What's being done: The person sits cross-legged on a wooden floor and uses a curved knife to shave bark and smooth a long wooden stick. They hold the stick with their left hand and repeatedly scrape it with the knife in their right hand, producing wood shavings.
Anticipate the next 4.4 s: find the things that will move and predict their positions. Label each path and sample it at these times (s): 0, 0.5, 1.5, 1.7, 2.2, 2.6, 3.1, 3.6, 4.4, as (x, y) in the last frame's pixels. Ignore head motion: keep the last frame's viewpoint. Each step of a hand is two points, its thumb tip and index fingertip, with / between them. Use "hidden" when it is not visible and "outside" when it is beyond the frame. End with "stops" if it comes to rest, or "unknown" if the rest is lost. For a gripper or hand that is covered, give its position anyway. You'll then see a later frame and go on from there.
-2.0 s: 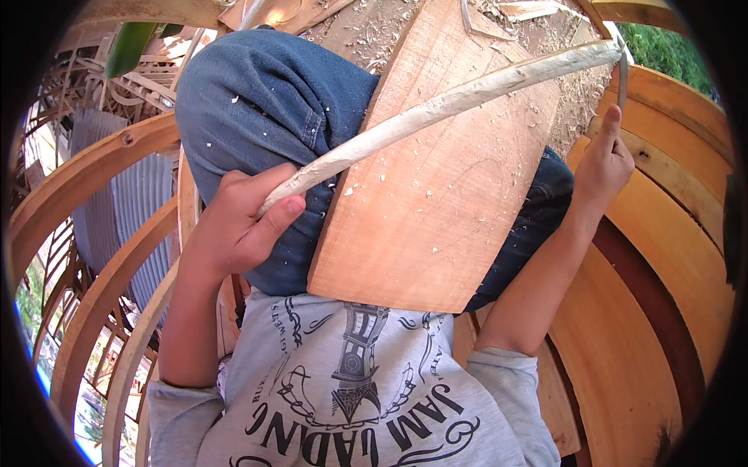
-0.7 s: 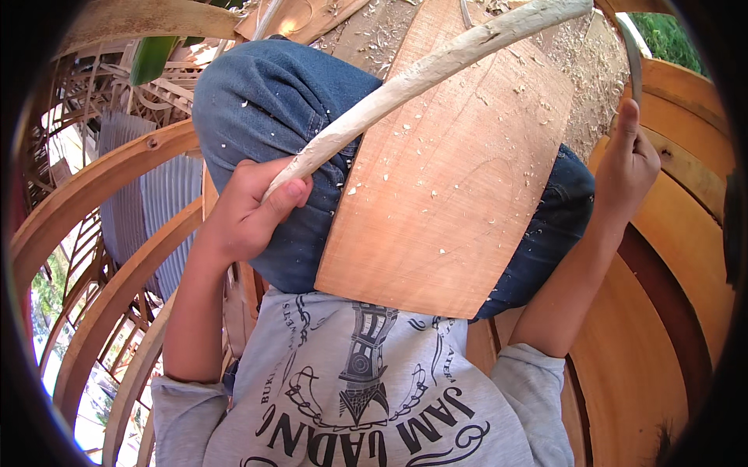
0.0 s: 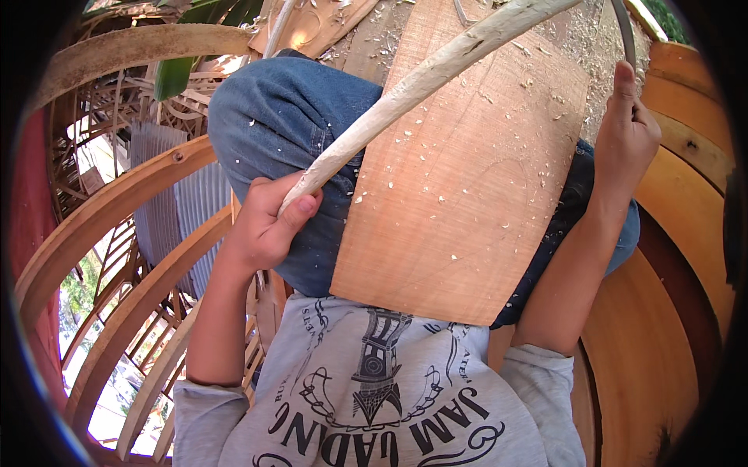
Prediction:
long pale wooden stick: (421, 82) (391, 100) (418, 90) (423, 91) (429, 92) (440, 97) (437, 87) (428, 92) (409, 86)
curved knife: (628, 41) (477, 77) (552, 53) (649, 57) (505, 67) (577, 70) (620, 68) (520, 64) (459, 58)
left hand: (317, 196)/(308, 212) (323, 194)/(313, 202) (326, 190)/(319, 199) (328, 190)/(318, 202) (337, 188)/(327, 193) (336, 191)/(323, 199) (323, 189)/(314, 210) (324, 185)/(315, 210) (337, 180)/(329, 193)
right hand: (611, 63)/(608, 120) (498, 101)/(548, 137) (572, 78)/(591, 132) (629, 91)/(621, 145) (511, 96)/(562, 136) (571, 105)/(587, 144) (604, 91)/(607, 142) (532, 83)/(566, 118) (500, 60)/(540, 90)

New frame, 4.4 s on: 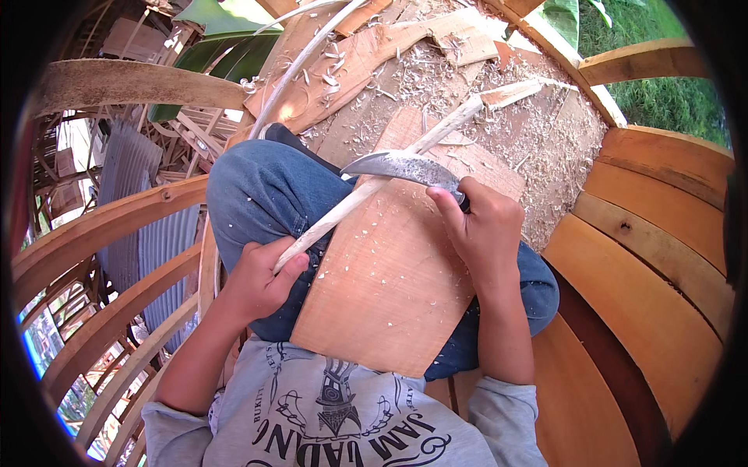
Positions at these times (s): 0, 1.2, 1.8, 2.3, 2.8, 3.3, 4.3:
long pale wooden stick: (372, 187) (380, 177) (372, 183) (377, 183) (377, 188) (358, 173) (462, 174)
curved knife: (415, 170) (466, 138) (500, 124) (423, 158) (474, 133) (420, 142) (432, 189)
left hand: (306, 257)/(297, 264) (302, 261)/(297, 267) (305, 261)/(296, 264) (306, 261)/(295, 264) (315, 265)/(302, 262) (308, 254)/(300, 259) (365, 287)/(354, 263)
right hand: (446, 177)/(477, 199) (466, 175)/(486, 197) (485, 164)/(499, 190) (443, 183)/(464, 194) (475, 191)/(492, 170) (443, 190)/(450, 179) (466, 205)/(474, 202)

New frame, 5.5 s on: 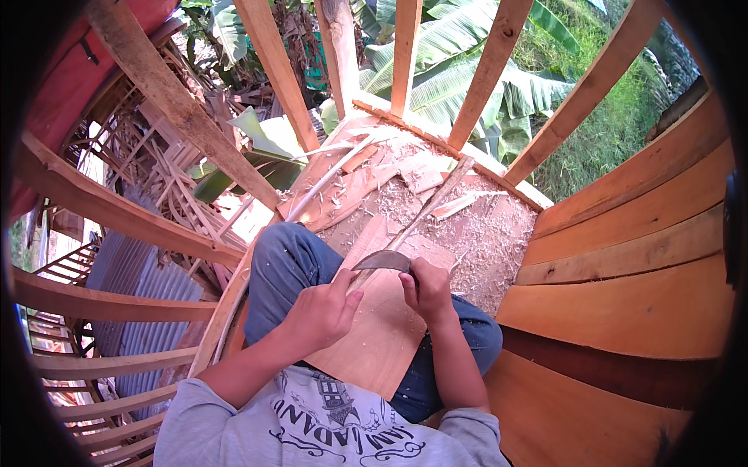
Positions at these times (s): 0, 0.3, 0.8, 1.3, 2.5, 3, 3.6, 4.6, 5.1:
curved knife: (389, 260) (394, 259) (427, 228) (425, 228) (428, 226) (412, 237) (382, 262) (445, 240) (500, 231)
left hand: (358, 292)/(352, 277) (360, 291)/(355, 276) (364, 289)/(356, 276) (356, 291)/(351, 278) (359, 291)/(353, 276) (337, 284)/(337, 271) (327, 285)/(331, 282) (341, 290)/(344, 287) (333, 294)/(335, 292)
right hand: (408, 265)/(417, 265) (416, 260)/(421, 261) (423, 254)/(428, 257) (424, 252)/(430, 257) (424, 251)/(431, 257) (419, 256)/(424, 252) (388, 284)/(398, 300) (429, 256)/(431, 279) (467, 247)/(467, 273)

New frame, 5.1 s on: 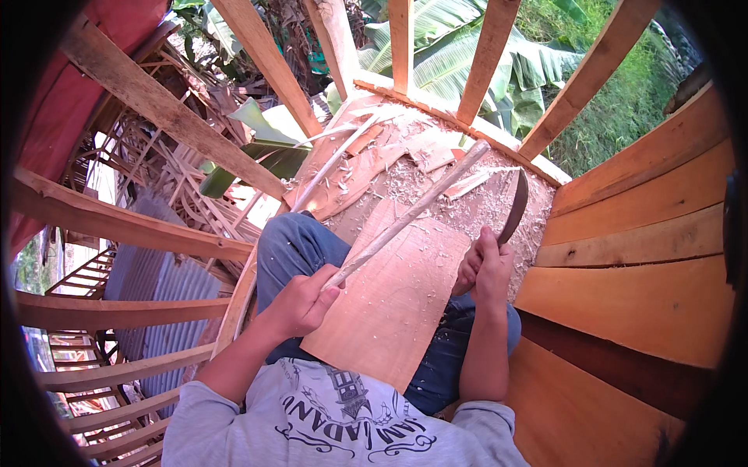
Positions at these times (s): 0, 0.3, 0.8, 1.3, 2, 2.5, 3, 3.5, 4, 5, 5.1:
long pale wooden stick: (407, 218) (421, 226) (416, 230) (428, 241) (423, 241) (332, 224) (325, 238) (329, 271) (352, 281) (412, 279) (411, 279)
curved knife: (515, 212) (411, 254) (453, 233) (403, 267) (419, 257) (488, 216) (490, 207) (503, 218) (519, 245) (406, 309) (409, 305)
left hand: (338, 288)/(340, 285) (345, 292)/(346, 284) (347, 293)/(347, 286) (350, 299)/(351, 283) (338, 294)/(339, 282) (299, 276)/(301, 286) (298, 272)/(309, 289) (305, 305)/(319, 314) (332, 302)/(351, 323) (342, 341)/(350, 341) (343, 342)/(351, 342)
right hand: (480, 231)/(481, 259) (423, 274)/(435, 291) (437, 269)/(448, 286) (419, 282)/(434, 301) (424, 279)/(441, 296) (481, 241)/(485, 247) (484, 225)/(481, 235) (489, 249)/(490, 248) (494, 276)/(495, 276) (392, 314)/(444, 323) (399, 310)/(449, 321)

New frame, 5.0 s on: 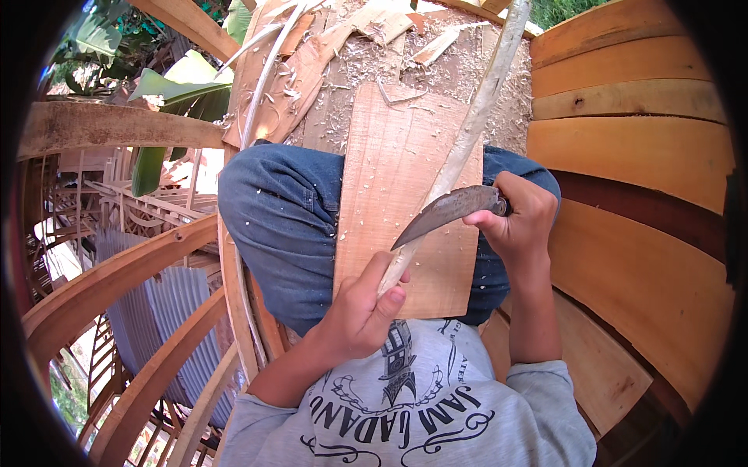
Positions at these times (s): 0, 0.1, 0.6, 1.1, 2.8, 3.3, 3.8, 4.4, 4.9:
long pale wooden stick: (453, 163) (452, 163) (433, 143) (472, 156) (436, 195) (426, 202) (436, 211) (441, 189) (446, 185)
curved knife: (456, 205) (456, 199) (449, 214) (481, 183) (471, 179) (444, 185) (460, 193) (404, 247) (410, 238)
left hand: (401, 284)/(404, 276) (401, 284)/(404, 277) (386, 275)/(394, 269) (403, 295)/(402, 289) (381, 297)/(376, 275) (362, 291)/(356, 270) (370, 296)/(360, 270) (374, 294)/(366, 267) (378, 291)/(368, 262)
right hand: (447, 219)/(504, 207) (453, 209)/(507, 202) (459, 223)/(502, 224) (471, 200)/(531, 198) (478, 211)/(502, 212) (448, 216)/(464, 222) (455, 220)/(465, 225) (422, 253)/(441, 251) (433, 242)/(446, 240)

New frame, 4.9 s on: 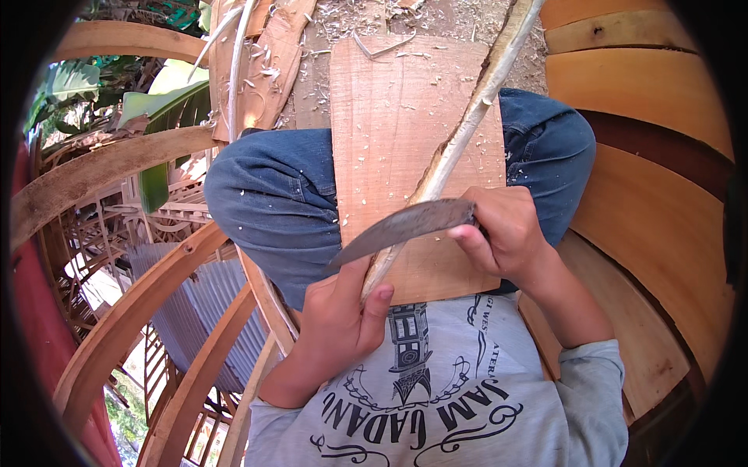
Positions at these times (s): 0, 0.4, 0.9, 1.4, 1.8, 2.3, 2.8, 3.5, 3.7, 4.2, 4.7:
long pale wooden stick: (453, 147) (448, 154) (453, 154) (433, 140) (368, 150) (376, 139) (375, 151) (346, 158) (358, 150) (347, 156) (340, 143)
curved knife: (418, 219) (469, 125) (477, 121) (457, 166) (404, 184) (413, 160) (387, 191) (364, 197) (380, 165) (363, 191) (455, 67)
left hand: (388, 286)/(373, 253) (381, 282)/(370, 254) (383, 282)/(375, 255) (378, 284)/(373, 264) (318, 293)/(329, 304) (336, 292)/(342, 298) (332, 284)/(341, 298) (337, 281)/(345, 288) (343, 278)/(348, 283) (339, 280)/(346, 280) (330, 266)/(346, 274)
right hand: (446, 222)/(463, 214) (477, 167)/(488, 175) (469, 187)/(487, 186) (471, 195)/(478, 192) (420, 215)/(472, 208) (421, 177)/(495, 175) (404, 203)/(469, 198) (379, 215)/(445, 199) (394, 181)/(456, 162) (375, 212)/(440, 187) (456, 90)/(503, 116)

